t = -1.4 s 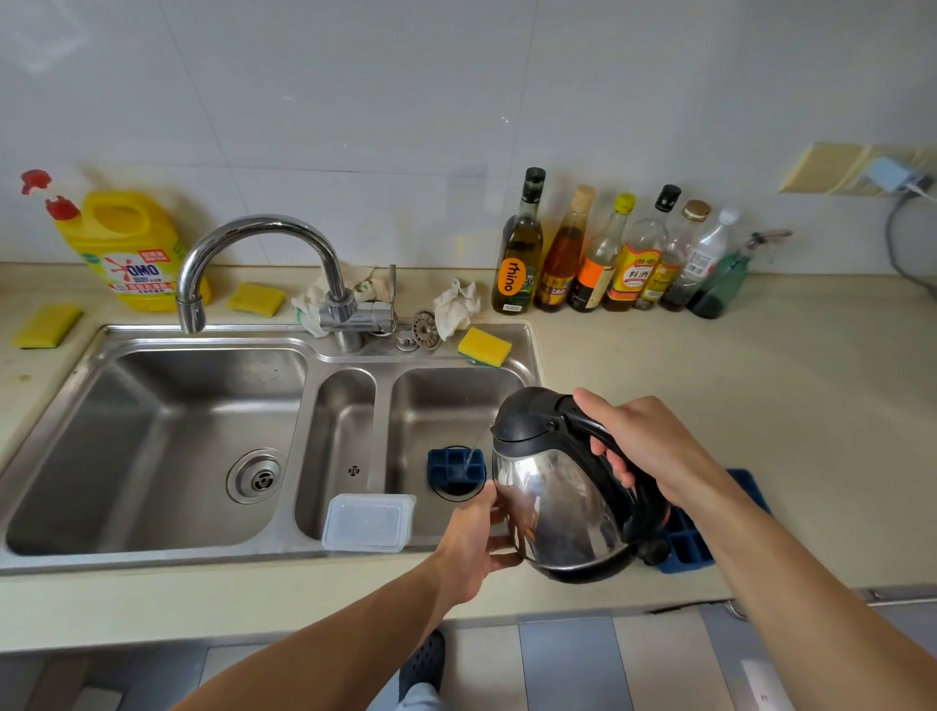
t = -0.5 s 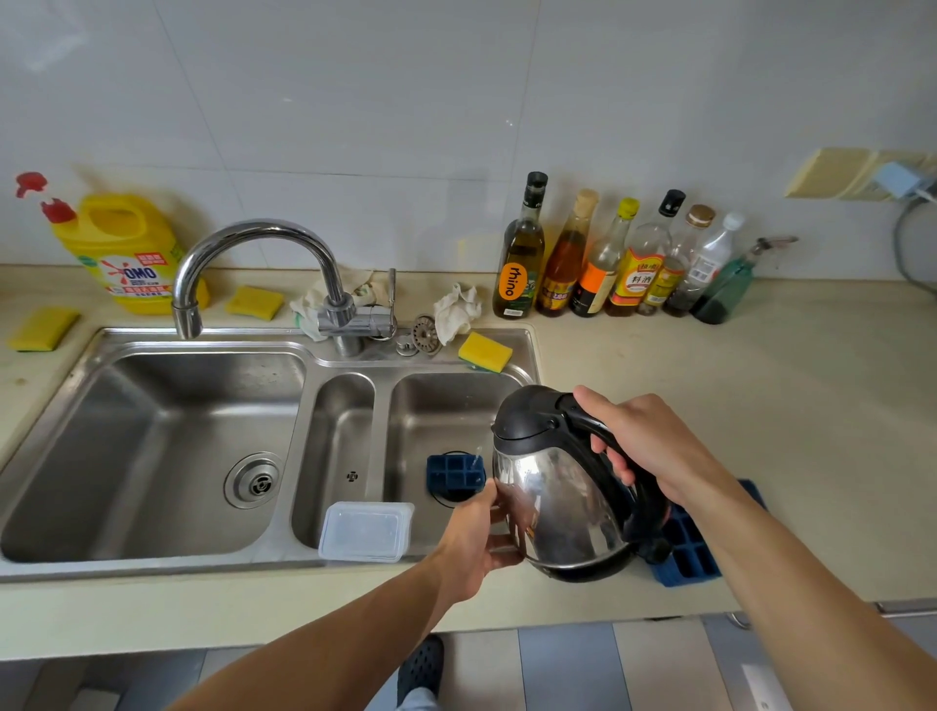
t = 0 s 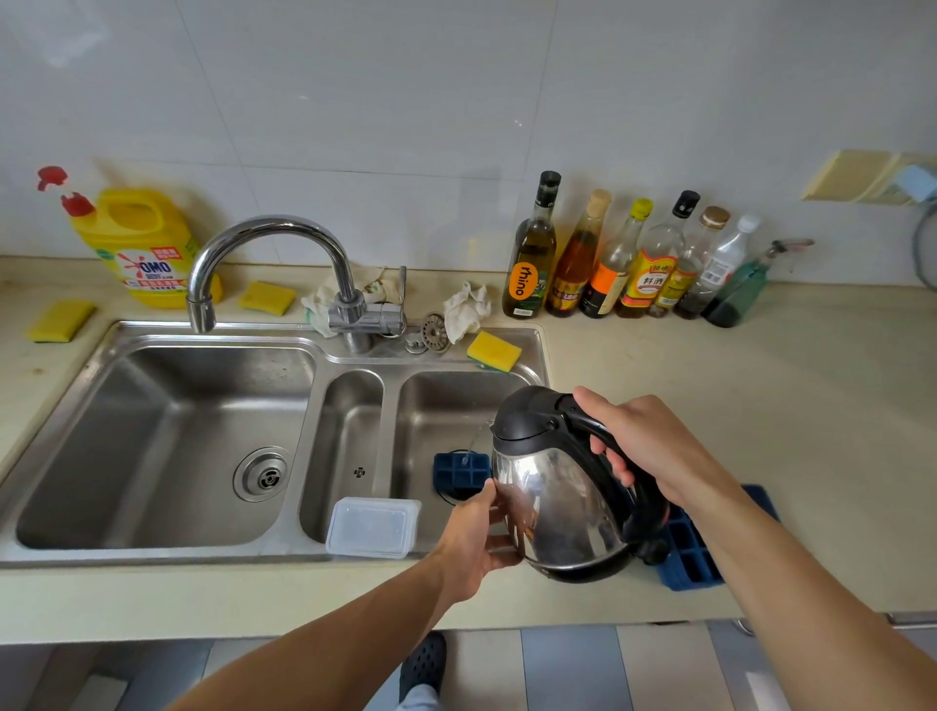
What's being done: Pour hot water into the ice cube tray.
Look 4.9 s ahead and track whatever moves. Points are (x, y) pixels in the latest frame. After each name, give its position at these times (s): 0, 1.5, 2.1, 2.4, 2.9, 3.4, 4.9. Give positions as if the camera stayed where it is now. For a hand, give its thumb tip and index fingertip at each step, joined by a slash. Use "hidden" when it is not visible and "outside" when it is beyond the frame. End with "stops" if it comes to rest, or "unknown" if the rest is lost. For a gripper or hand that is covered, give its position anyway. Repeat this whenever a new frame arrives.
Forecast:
steel electric kettle with black handle: (568, 487) (544, 493) (552, 453) (592, 417) (620, 378) (624, 364) (630, 367)
translucent plastic tray lid: (372, 528) (372, 528) (372, 528) (372, 528) (372, 528) (372, 528) (401, 494)
left hand: (489, 487)/(517, 506) (464, 497)/(494, 516) (478, 441)/(489, 452) (543, 400)/(556, 391) (590, 366)/(598, 350) (576, 367)/(575, 356) (364, 478)/(364, 479)
right hand: (576, 389)/(591, 448) (542, 396)/(560, 458) (593, 375)/(592, 440) (654, 358)/(634, 416) (673, 344)/(646, 385) (679, 338)/(685, 356) (443, 491)/(444, 506)

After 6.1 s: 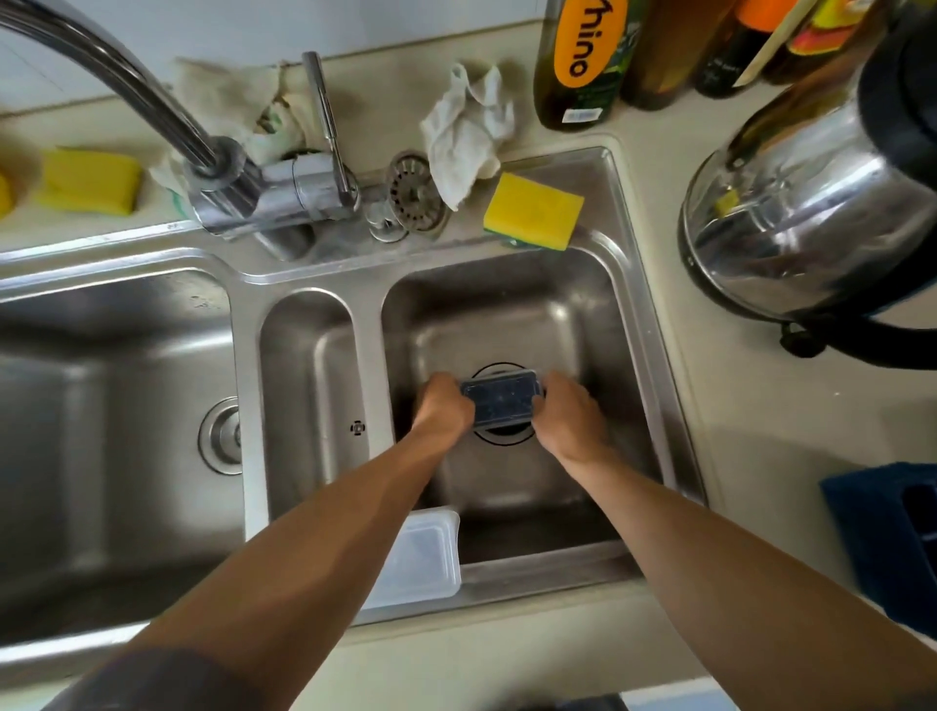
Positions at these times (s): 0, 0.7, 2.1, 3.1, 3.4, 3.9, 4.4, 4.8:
blue ice cube tray: (502, 400) (504, 400) (581, 365) (619, 334) (720, 418) (639, 314) (622, 271) (582, 267)
translucent plastic tray lid: (502, 399) (504, 398) (585, 365) (625, 334) (729, 420) (647, 313) (628, 269) (586, 264)
left hand: (461, 397)/(459, 398) (458, 386)/(463, 392) (498, 245)/(498, 306) (539, 222)/(559, 309) (715, 252)/(666, 377) (606, 130)/(584, 297) (583, 48)/(566, 218) outside/(522, 191)
right hand: (535, 393)/(532, 391) (545, 396)/(540, 399) (610, 245)/(644, 348) (698, 222)/(649, 346) (742, 159)/(698, 345) (672, 226)/(612, 291) (646, 263)/(612, 307) (619, 325)/(586, 319)

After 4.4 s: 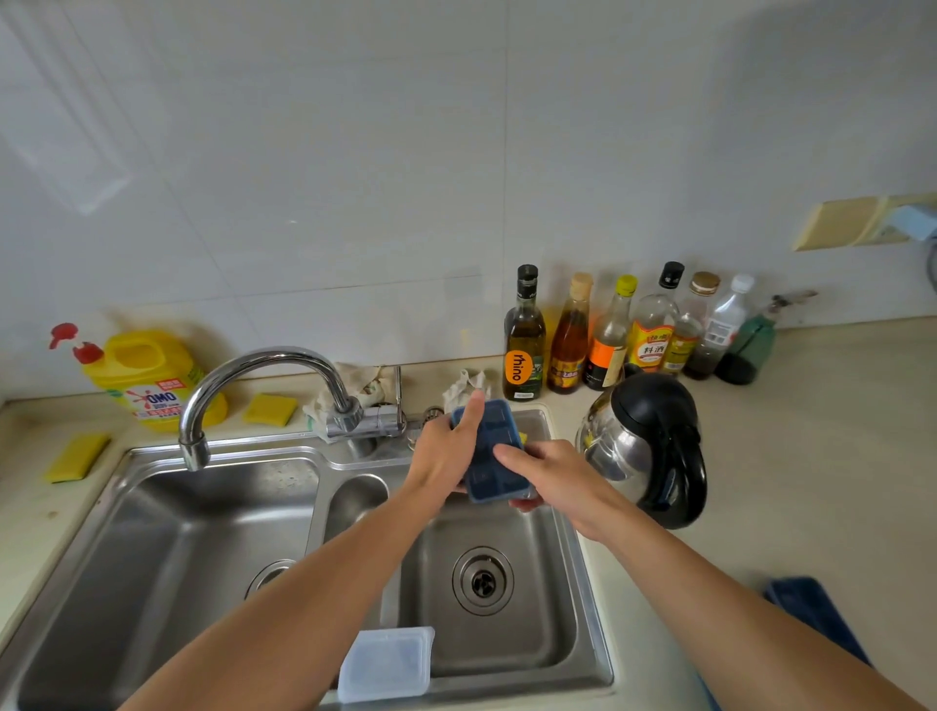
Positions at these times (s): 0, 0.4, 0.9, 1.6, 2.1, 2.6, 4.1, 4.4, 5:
blue ice cube tray: (490, 450) (477, 448) (499, 493) (701, 551) (860, 629) (838, 631) (864, 593) stops
translucent plastic tray lid: (490, 449) (478, 446) (499, 492) (700, 549) (857, 626) (835, 628) (868, 590) stops
blue ice cube tray: (740, 648) (740, 648) (740, 648) (740, 648) (740, 648) (740, 648) (740, 648) (742, 665) (782, 649)
left hand: (476, 392)/(481, 435) (468, 383)/(464, 425) (491, 466)/(495, 492) (691, 519)/(690, 543) (838, 639)/(846, 636) (810, 636)/(826, 649) (692, 589)/(677, 569) (683, 611)/(680, 604) (723, 614)/(724, 601)
right hand: (493, 446)/(492, 464) (490, 468)/(485, 470) (516, 447)/(512, 473) (709, 546)/(714, 544) (889, 635)/(886, 630) (867, 648)/(857, 632) (781, 637)/(787, 649) (764, 676)/(782, 685) (832, 673)/(824, 669)

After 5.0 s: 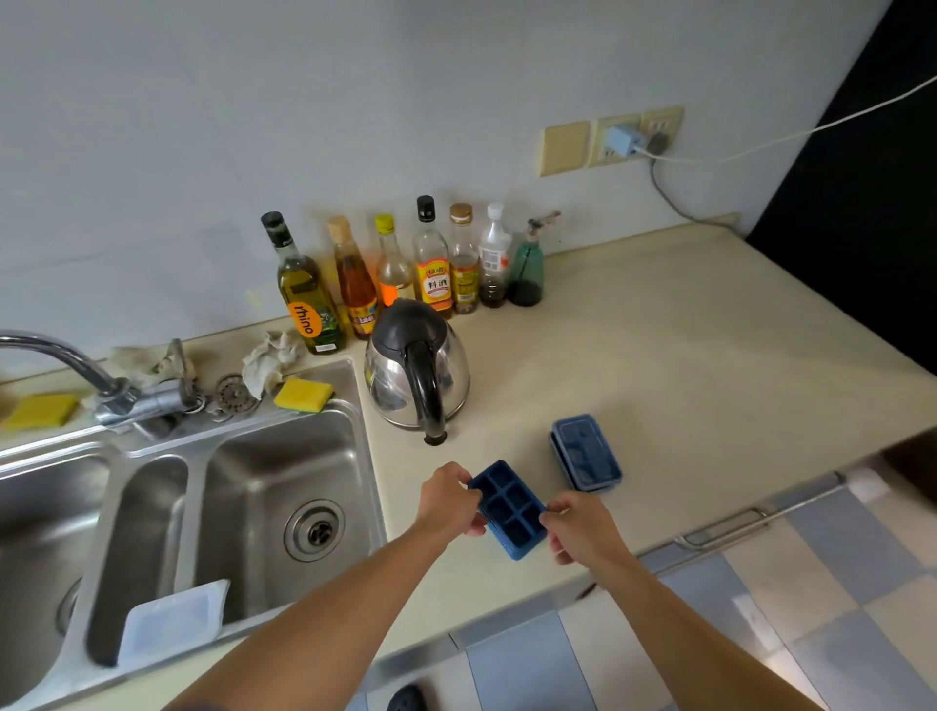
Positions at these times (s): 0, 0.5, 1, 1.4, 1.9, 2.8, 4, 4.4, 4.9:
steel electric kettle with black handle: (416, 369) (416, 369) (416, 369) (416, 369) (416, 369) (416, 369) (402, 418) (369, 492) (348, 527)
blue ice cube tray: (508, 509) (512, 505) (462, 494) (317, 515) (299, 521) (300, 529) stops
left hand: (468, 495)/(472, 484) (463, 491)/(469, 490) (416, 488)/(419, 490) (277, 521)/(287, 521) (264, 524)/(277, 524) (280, 486)/(289, 491) (320, 480)/(328, 486) (297, 533)/(313, 519) (259, 557)/(293, 570)
right hand: (548, 518)/(546, 516) (555, 525)/(548, 517) (503, 476)/(492, 478) (353, 493)/(341, 486) (320, 514)/(315, 507) (327, 446)/(324, 443) (413, 400)/(403, 446) (386, 446)/(390, 510) (302, 475)/(336, 537)

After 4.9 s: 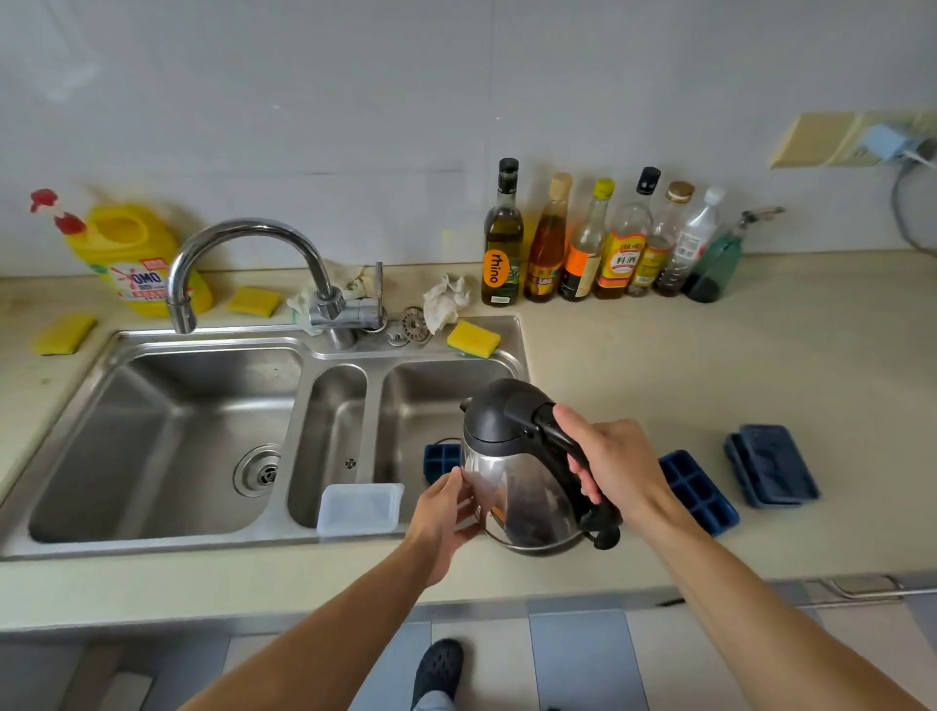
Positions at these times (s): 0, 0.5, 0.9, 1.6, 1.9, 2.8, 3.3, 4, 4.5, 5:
steel electric kettle with black handle: (530, 469) (513, 468) (508, 469) (510, 468) (509, 466) (514, 468) (515, 472) (524, 477) (537, 481) (551, 481)
left hand: (457, 472)/(486, 492) (444, 475)/(464, 501) (440, 477)/(458, 498) (437, 475)/(464, 487) (436, 473)/(464, 486) (440, 475)/(465, 485) (438, 481)/(462, 490) (443, 486)/(466, 493) (456, 490)/(478, 496) (467, 486)/(492, 496)
right hand: (558, 408)/(574, 473) (518, 389)/(533, 450) (503, 384)/(520, 441) (498, 376)/(513, 431) (495, 373)/(511, 426) (498, 373)/(514, 425) (495, 373)/(512, 427) (504, 375)/(521, 432) (522, 378)/(537, 434) (540, 377)/(554, 433)

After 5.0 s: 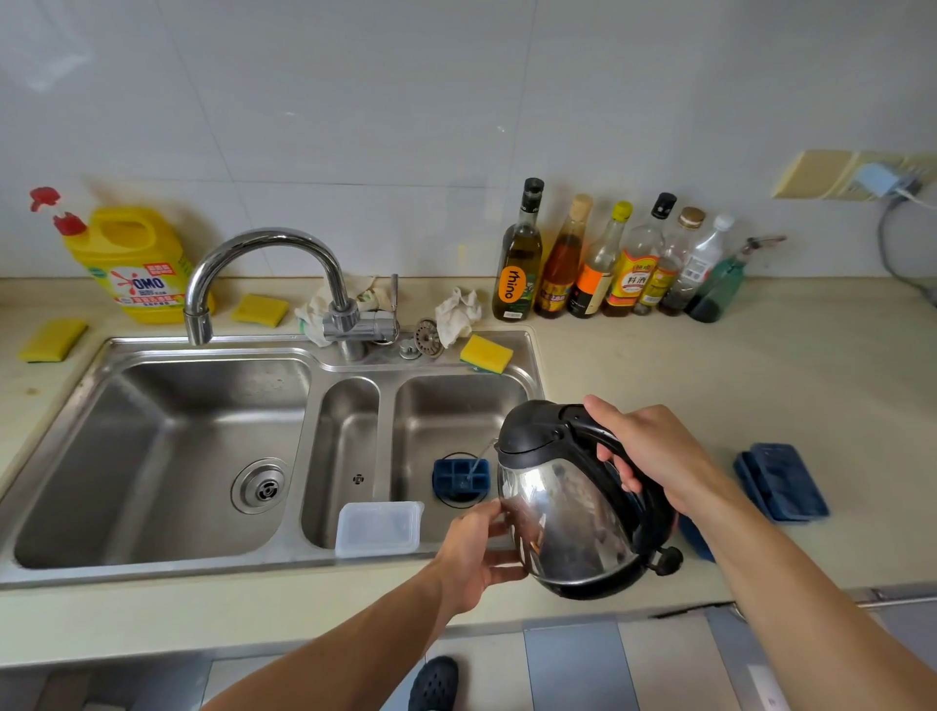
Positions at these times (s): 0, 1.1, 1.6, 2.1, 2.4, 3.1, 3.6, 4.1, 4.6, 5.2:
steel electric kettle with black handle: (578, 500) (584, 484) (574, 477) (565, 476) (569, 478) (571, 466) (607, 390) (631, 353) stops
left hand: (498, 506)/(523, 515) (505, 491)/(527, 500) (499, 484)/(517, 493) (491, 485)/(509, 493) (495, 487)/(511, 495) (496, 466)/(519, 476) (579, 397)/(573, 391) (614, 361)/(590, 346) (497, 415)/(494, 423) (339, 523)/(343, 536)
right hand: (585, 399)/(598, 455) (593, 383)/(604, 440) (581, 378)/(592, 432) (572, 377)/(584, 431) (574, 378)/(587, 433) (604, 384)/(609, 446) (666, 369)/(643, 413) (681, 348)/(657, 388) (650, 383)/(658, 396) (436, 510)/(440, 512)

